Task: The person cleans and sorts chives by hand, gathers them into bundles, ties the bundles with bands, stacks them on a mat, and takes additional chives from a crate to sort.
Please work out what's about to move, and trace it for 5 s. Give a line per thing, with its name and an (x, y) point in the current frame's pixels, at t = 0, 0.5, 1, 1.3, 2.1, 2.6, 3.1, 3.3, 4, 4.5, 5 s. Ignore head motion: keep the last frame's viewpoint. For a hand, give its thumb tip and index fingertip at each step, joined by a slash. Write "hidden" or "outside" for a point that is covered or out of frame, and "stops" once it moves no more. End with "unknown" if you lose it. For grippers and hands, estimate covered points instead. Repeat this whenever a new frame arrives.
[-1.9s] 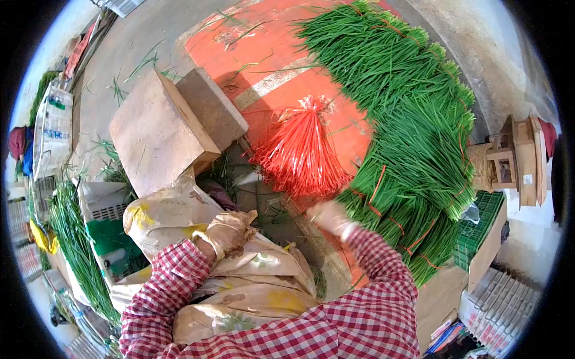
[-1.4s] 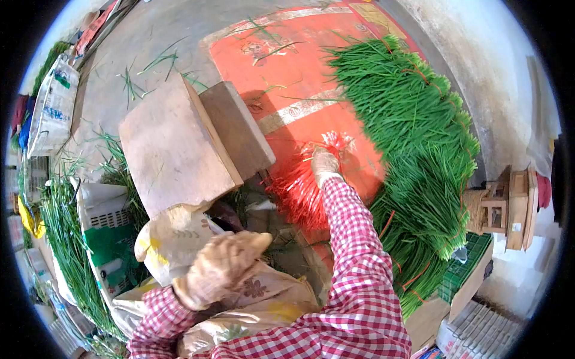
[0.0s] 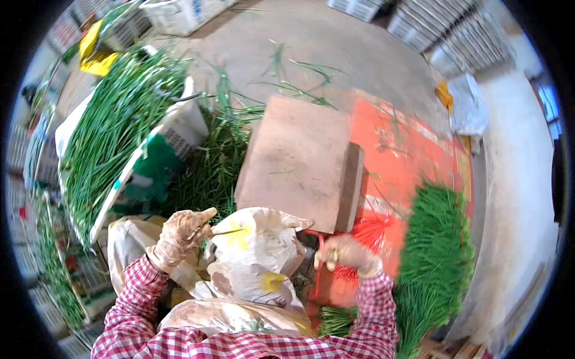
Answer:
red tie band: (320, 244) (284, 158) (258, 152) stops
left hand: (206, 228)/(212, 212) (162, 249)/(161, 232) (126, 263)/(124, 244) (109, 267)/(102, 253) (113, 179)/(109, 157) (120, 168)/(117, 152) (117, 161)/(115, 154) (118, 162)/(114, 156) (95, 166)/(96, 150) (116, 105)/(100, 91) (116, 106)/(108, 102)
right hand: (317, 254)/(319, 263) (285, 165)/(285, 176) (299, 177)/(322, 151) (259, 172)/(266, 142) (128, 221)/(130, 206) (138, 212)/(143, 198) (145, 212)/(150, 199) (145, 208)/(151, 196) (148, 213)/(157, 203) (148, 205)/(157, 194) (143, 203)/(149, 191)

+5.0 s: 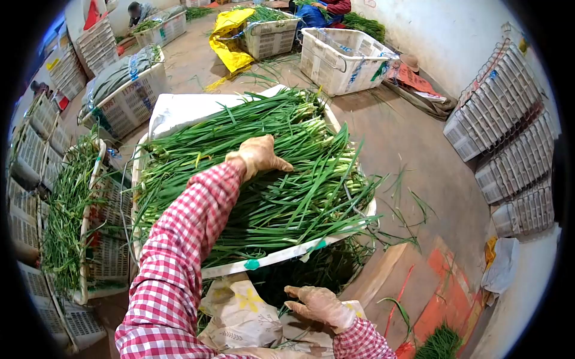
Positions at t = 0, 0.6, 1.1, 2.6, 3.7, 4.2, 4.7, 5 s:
a few loose chive stalks: hidden hidden hidden (368, 234) (402, 217) (376, 206) (394, 216) (403, 221)
left hand: (291, 170)/(269, 144) (285, 136)/(279, 137) (266, 116)/(270, 123) (280, 161)/(270, 135) (270, 140)/(257, 131) (325, 196)/(322, 145) (323, 192)/(321, 148) (306, 165)/(305, 130)
right hand: (288, 304)/(289, 288) (291, 301)/(293, 286) (338, 153)/(333, 147) (369, 200)/(346, 208) (387, 200)/(386, 202) (357, 194)/(358, 195) (370, 216)/(370, 210) (403, 194)/(397, 199)

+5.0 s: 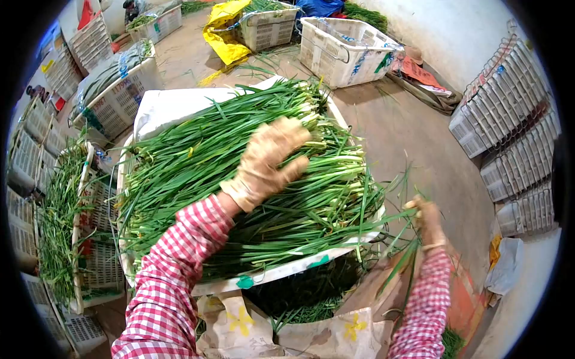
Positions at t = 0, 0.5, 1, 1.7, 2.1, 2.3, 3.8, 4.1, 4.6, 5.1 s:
bunch of chives: hidden (256, 164) (242, 136) (252, 150) (250, 223) (244, 233) (271, 252) (272, 249) outside outside
a few loose chive stalks: (413, 229) (381, 265) (369, 233) (253, 195) hidden hidden hidden hidden hidden hidden
left hand: (306, 170)/(304, 128) (277, 175)/(265, 150) (251, 134)/(255, 132) (259, 152)/(264, 135) (262, 237)/(276, 192) (276, 264)/(292, 219) (343, 207)/(346, 198) (328, 246)/(329, 218) (85, 332)/(154, 305) outside
right hand: (415, 199)/(408, 204) (343, 270)/(351, 244) (368, 183)/(343, 186) (305, 131)/(277, 129) (293, 259)/(292, 206) (322, 248)/(301, 216) (325, 258)/(310, 241) (327, 258)/(309, 234) outside/(144, 339) outside

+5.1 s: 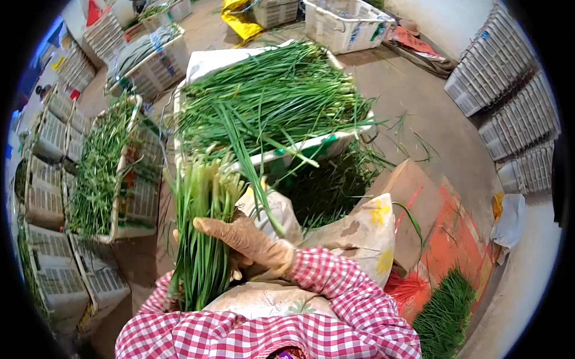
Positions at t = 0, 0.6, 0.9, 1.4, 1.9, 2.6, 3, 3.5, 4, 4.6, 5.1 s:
bunch of chives: (203, 233) (195, 239) (211, 238) (198, 242) (216, 249) (221, 264) (218, 262) (223, 267) (221, 267) (210, 268) (218, 268)
long chive stalk with pale base: (250, 171) (250, 171) (252, 200) (232, 95) hidden hidden hidden hidden hidden hidden hidden
left hand: (167, 218)/(207, 206) (170, 234)/(211, 218) (187, 227)/(225, 218) (174, 244)/(202, 231) (191, 261)/(211, 242) (189, 266)/(209, 246) (178, 279)/(193, 257) (195, 295)/(209, 272) (196, 308)/(208, 285) (198, 307)/(208, 283) (194, 290)/(208, 264)
right hand: (203, 224)/(193, 223) (239, 152)/(272, 130) (244, 208)/(259, 167) (264, 79)/(255, 73) (229, 198)/(243, 160) (323, 187)/(315, 189) (250, 239)/(248, 224) (310, 187)/(315, 179) (289, 215)/(305, 219) (246, 258)/(247, 243) (340, 165)/(342, 154)

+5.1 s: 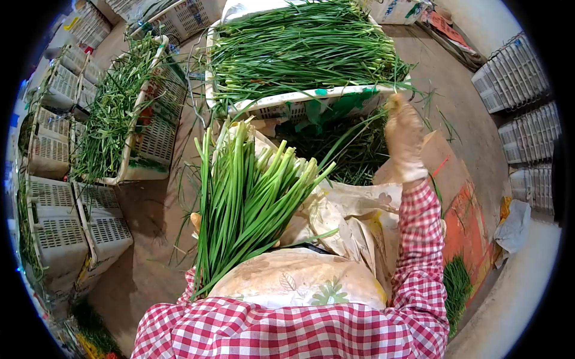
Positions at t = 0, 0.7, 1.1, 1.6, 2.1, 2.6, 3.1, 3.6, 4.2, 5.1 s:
bunch of chives: (247, 202) (250, 203) (265, 204) (270, 201) (267, 204) (270, 209) (254, 207) hidden hidden hidden
left hand: (216, 228)/(236, 198) (216, 228)/(238, 198) (225, 247)/(243, 217) (259, 238)/(261, 208) (231, 228)/(245, 207) (213, 203)/(255, 191) (199, 209)/(241, 187) unknown
right hand: (392, 106)/(394, 96) (316, 177)/(324, 174) (364, 123)/(368, 108) (366, 127)/(367, 116) (381, 117)/(391, 104) (341, 139)/(341, 138) (292, 197)/(299, 165) (311, 153)/(317, 154) (335, 157)/(337, 135) (387, 104)/(373, 117)

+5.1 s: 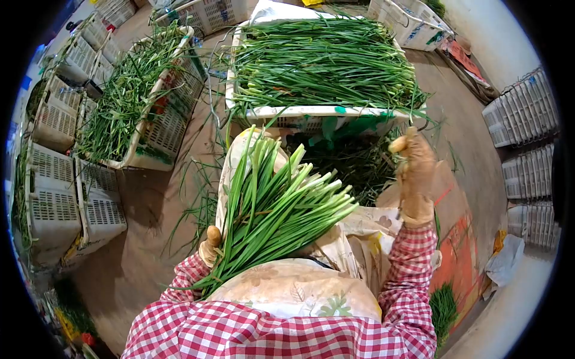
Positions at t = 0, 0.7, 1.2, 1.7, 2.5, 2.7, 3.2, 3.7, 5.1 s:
bunch of chives: hidden hidden (275, 213) (269, 210) (264, 217) (263, 217) (257, 215) (308, 202) (267, 197)
right hand: (408, 134)/(392, 144) (461, 125)/(466, 117) (340, 150)/(337, 156) (321, 205)/(336, 178) (346, 160)/(347, 158) (367, 161)/(379, 146) (426, 160)/(428, 149) (338, 183)/(319, 170) (282, 236)/(287, 234)

